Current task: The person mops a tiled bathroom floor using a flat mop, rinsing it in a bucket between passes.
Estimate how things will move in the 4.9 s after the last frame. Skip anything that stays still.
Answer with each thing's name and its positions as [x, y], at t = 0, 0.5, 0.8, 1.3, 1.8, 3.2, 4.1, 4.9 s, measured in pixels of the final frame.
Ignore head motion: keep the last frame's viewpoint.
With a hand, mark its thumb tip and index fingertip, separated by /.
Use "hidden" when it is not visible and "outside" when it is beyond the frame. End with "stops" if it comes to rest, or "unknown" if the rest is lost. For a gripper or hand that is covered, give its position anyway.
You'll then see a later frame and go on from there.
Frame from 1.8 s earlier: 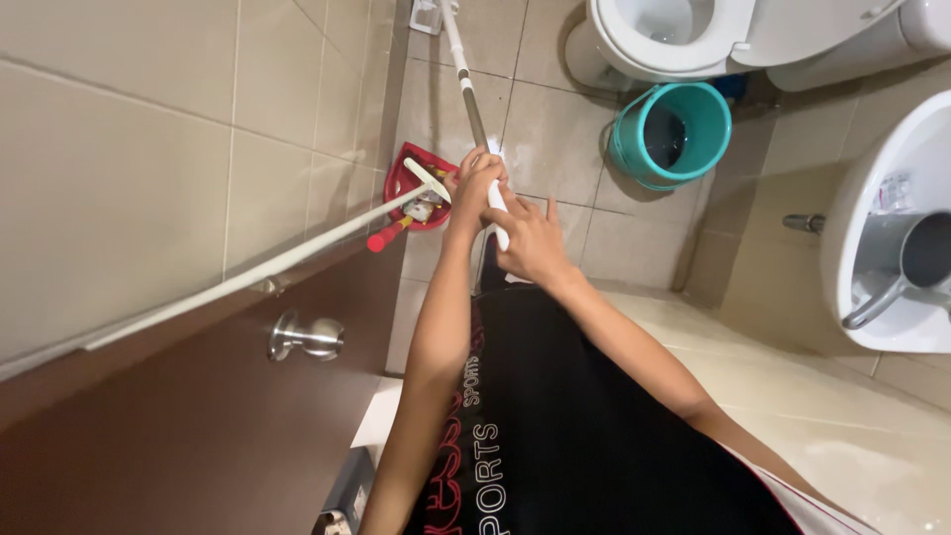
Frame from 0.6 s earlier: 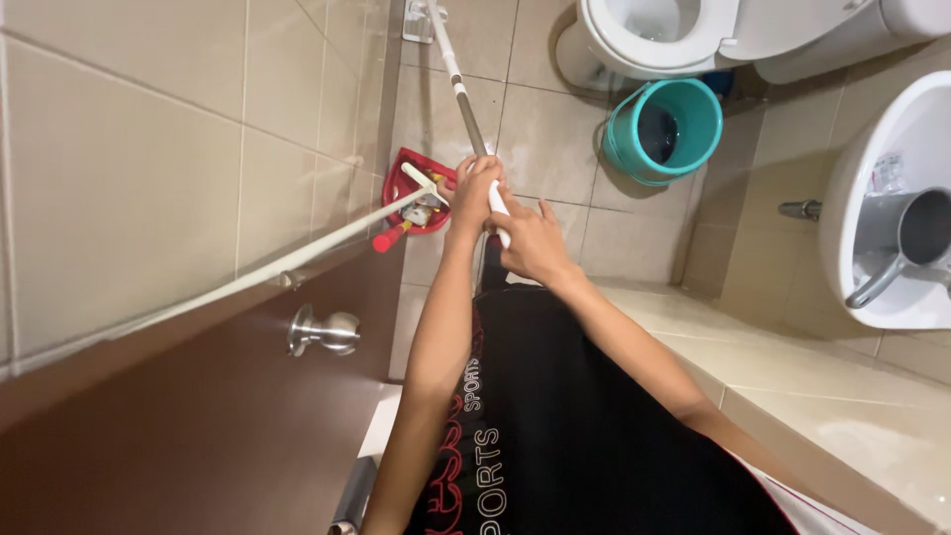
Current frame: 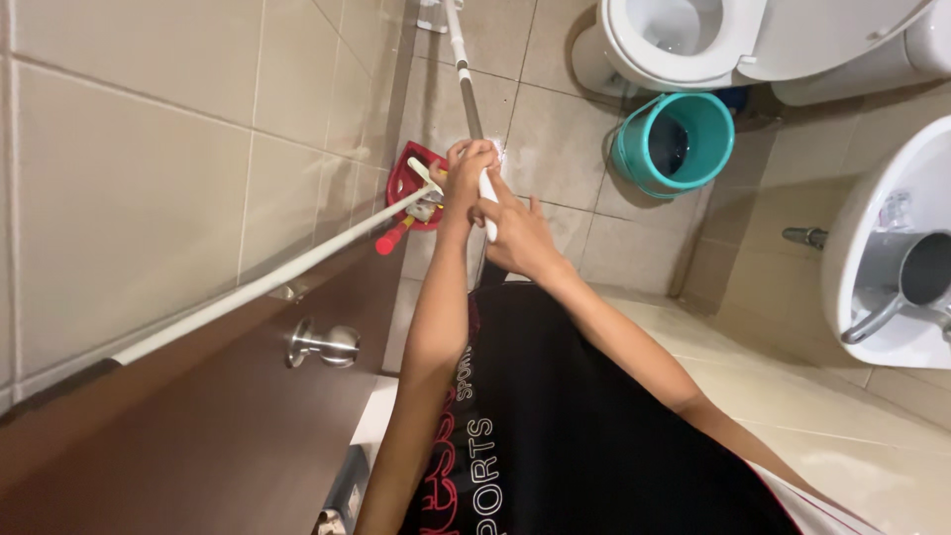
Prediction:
white flat mop with metal pole: [467, 86] [464, 138] [461, 163] [449, 238] [442, 278] [454, 243] [459, 175] [480, 131]
left hand: [495, 172]/[495, 168] [490, 239]/[493, 212] [493, 263]/[498, 238] [475, 332]/[486, 308] [457, 384]/[478, 349] [478, 394]/[485, 351] [489, 330]/[493, 268] [515, 288]/[515, 229]
right hand: [495, 239]/[483, 226] [491, 273]/[477, 265] [489, 302]/[475, 293] [472, 377]/[456, 369] [453, 415]/[446, 409] [453, 362]/[458, 339] [461, 301]/[463, 274] [489, 262]/[490, 239]

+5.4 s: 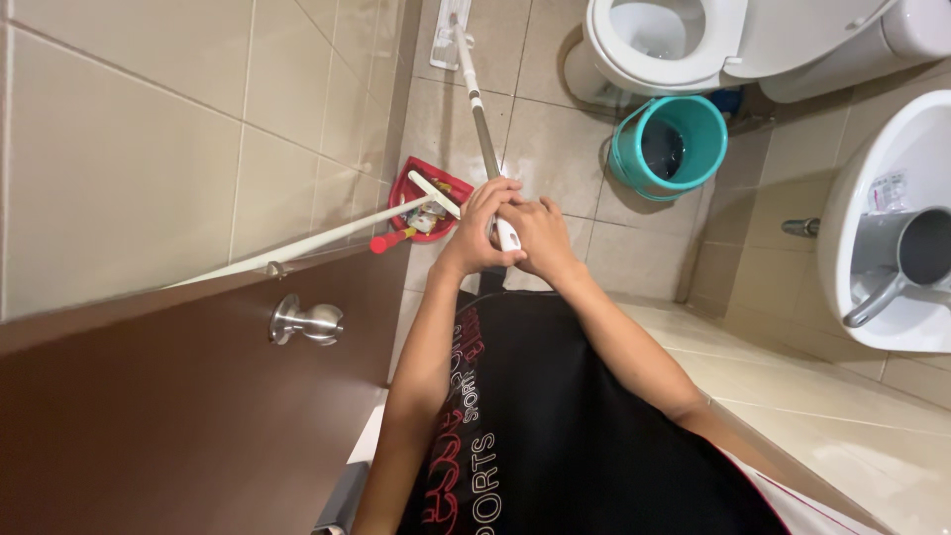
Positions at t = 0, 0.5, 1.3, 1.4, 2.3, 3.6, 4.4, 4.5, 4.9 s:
white flat mop with metal pole: [477, 108] [479, 101] [474, 97] [472, 101] [446, 188] [455, 215] [474, 130] [481, 120] [506, 75]
left hand: [527, 255]/[518, 200] [527, 253]/[518, 197] [533, 247]/[517, 187] [533, 251]/[517, 191] [504, 330]/[489, 273] [485, 371]/[469, 283] [510, 279]/[486, 201] [519, 268]/[495, 190] [541, 227]/[521, 156]
right hand: [497, 237]/[497, 213] [499, 235]/[500, 211] [503, 227]/[498, 208] [505, 227]/[499, 207] [480, 305]/[473, 285] [471, 336]/[459, 307] [480, 249]/[481, 223] [490, 241]/[491, 215] [522, 203]/[512, 179]

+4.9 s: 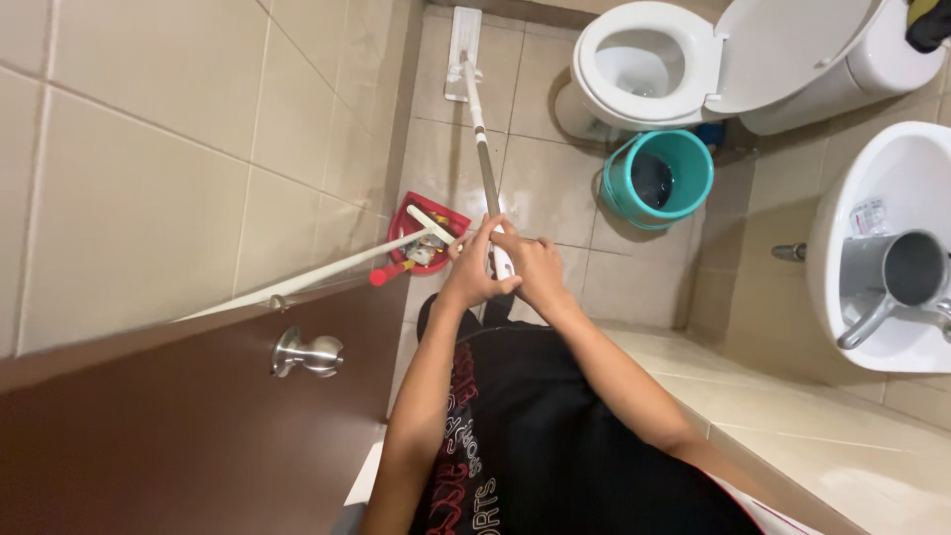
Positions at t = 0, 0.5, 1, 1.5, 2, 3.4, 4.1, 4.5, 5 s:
white flat mop with metal pole: [481, 143] [482, 147] [467, 185] [451, 271] [459, 317] [493, 149] [496, 112] [494, 129] [480, 180]
left hand: [517, 285]/[497, 216] [523, 286]/[506, 221] [504, 325]/[483, 263] [481, 420]/[465, 346] [486, 476]/[468, 388] [520, 275]/[502, 225] [537, 255]/[508, 191] [536, 266]/[496, 201] [515, 312]/[472, 251]
right hand: [499, 262]/[490, 239] [502, 255]/[493, 235] [491, 297]/[478, 273] [472, 389]/[459, 359] [467, 441]/[474, 406] [490, 256]/[500, 225] [503, 230]/[506, 198] [501, 238]/[503, 211] [492, 287]/[492, 262]

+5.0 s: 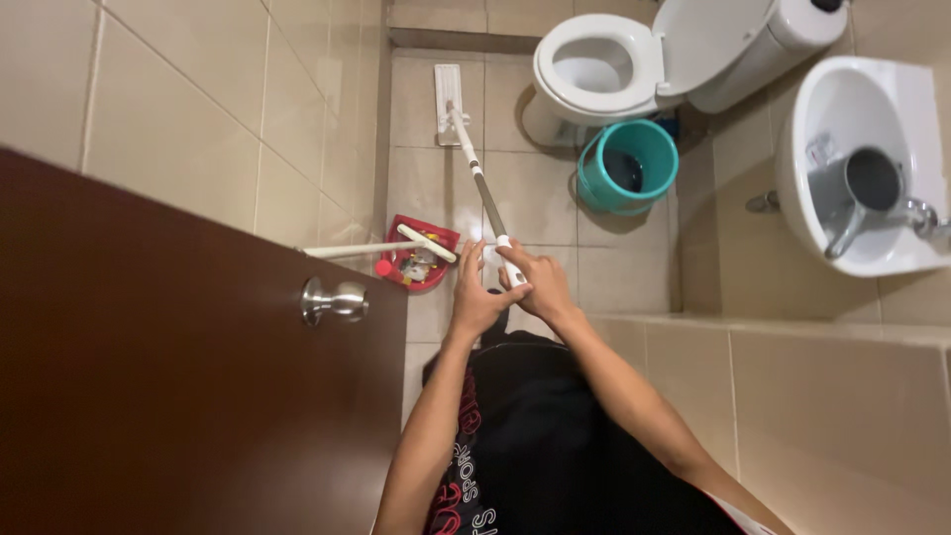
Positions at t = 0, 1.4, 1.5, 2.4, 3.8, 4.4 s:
white flat mop with metal pole: [478, 175] [486, 271] [488, 259] [508, 157] [509, 122] [517, 164]
left hand: [526, 289]/[479, 241] [515, 415]/[495, 356] [515, 400]/[495, 342] [551, 264]/[520, 226] [547, 230]/[518, 190] [522, 293]/[500, 263]
right hand: [502, 271]/[499, 249] [490, 390]/[498, 360] [491, 380]/[499, 348] [512, 246]/[518, 225] [513, 214]/[519, 192] [531, 262]/[536, 242]

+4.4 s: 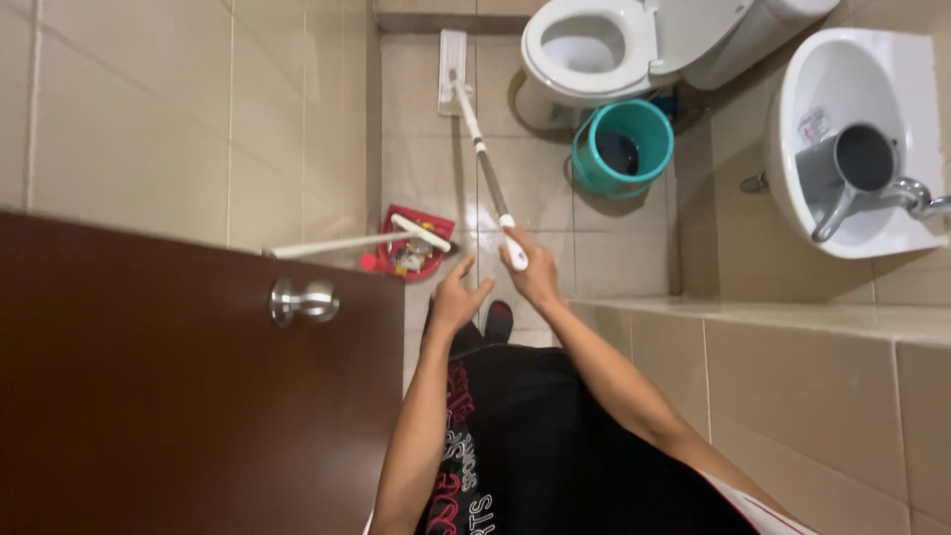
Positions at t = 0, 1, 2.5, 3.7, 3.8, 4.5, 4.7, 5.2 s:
white flat mop with metal pole: [481, 150] [476, 261] [501, 309] [501, 271] [489, 262] [455, 212] [466, 189] [490, 120]
left hand: [494, 281]/[473, 252] [494, 404]/[480, 334] [533, 453]/[504, 382] [526, 411]/[501, 337] [516, 403]/[494, 330] [462, 344]/[454, 289] [471, 315]/[462, 268] [520, 228]/[505, 189]
right hand: [501, 249]/[506, 228] [484, 379]/[473, 345] [502, 412]/[507, 388] [496, 374]/[512, 348] [487, 363]/[501, 337] [437, 314]/[443, 290] [452, 287]/[457, 263] [492, 207]/[496, 189]

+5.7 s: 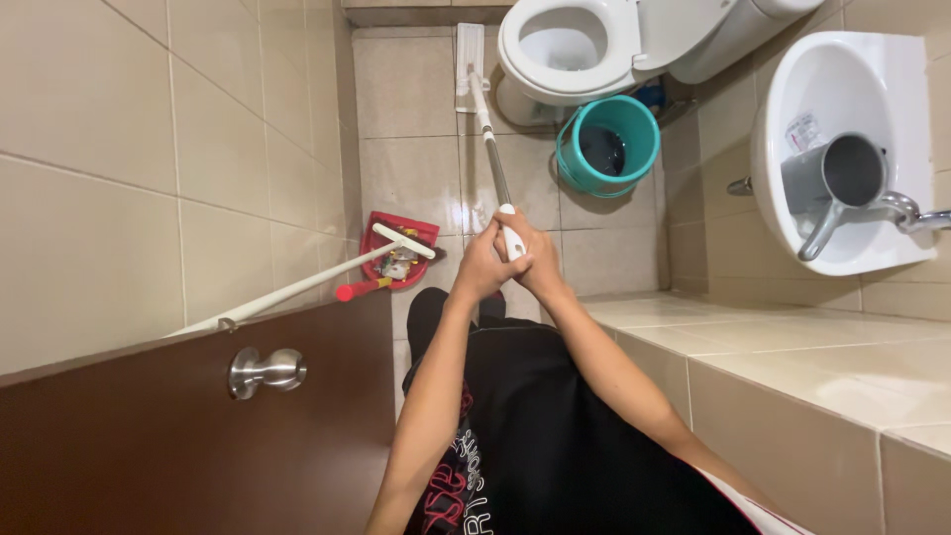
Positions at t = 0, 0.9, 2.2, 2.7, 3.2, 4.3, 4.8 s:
white flat mop with metal pole: [489, 140] [481, 216] [518, 319] [520, 320] [530, 315] [534, 314] [537, 323]
left hand: [529, 261]/[510, 216] [516, 356]/[495, 300] [554, 453]/[528, 379] [566, 452]/[528, 381] [554, 451]/[529, 377] [544, 456]/[531, 373] [556, 462]/[547, 386]
right hand: [495, 237]/[497, 216] [485, 324]/[490, 303] [528, 423]/[534, 406] [532, 411]/[538, 398] [528, 419]/[532, 402] [521, 419]/[527, 400] [530, 419]/[535, 398]

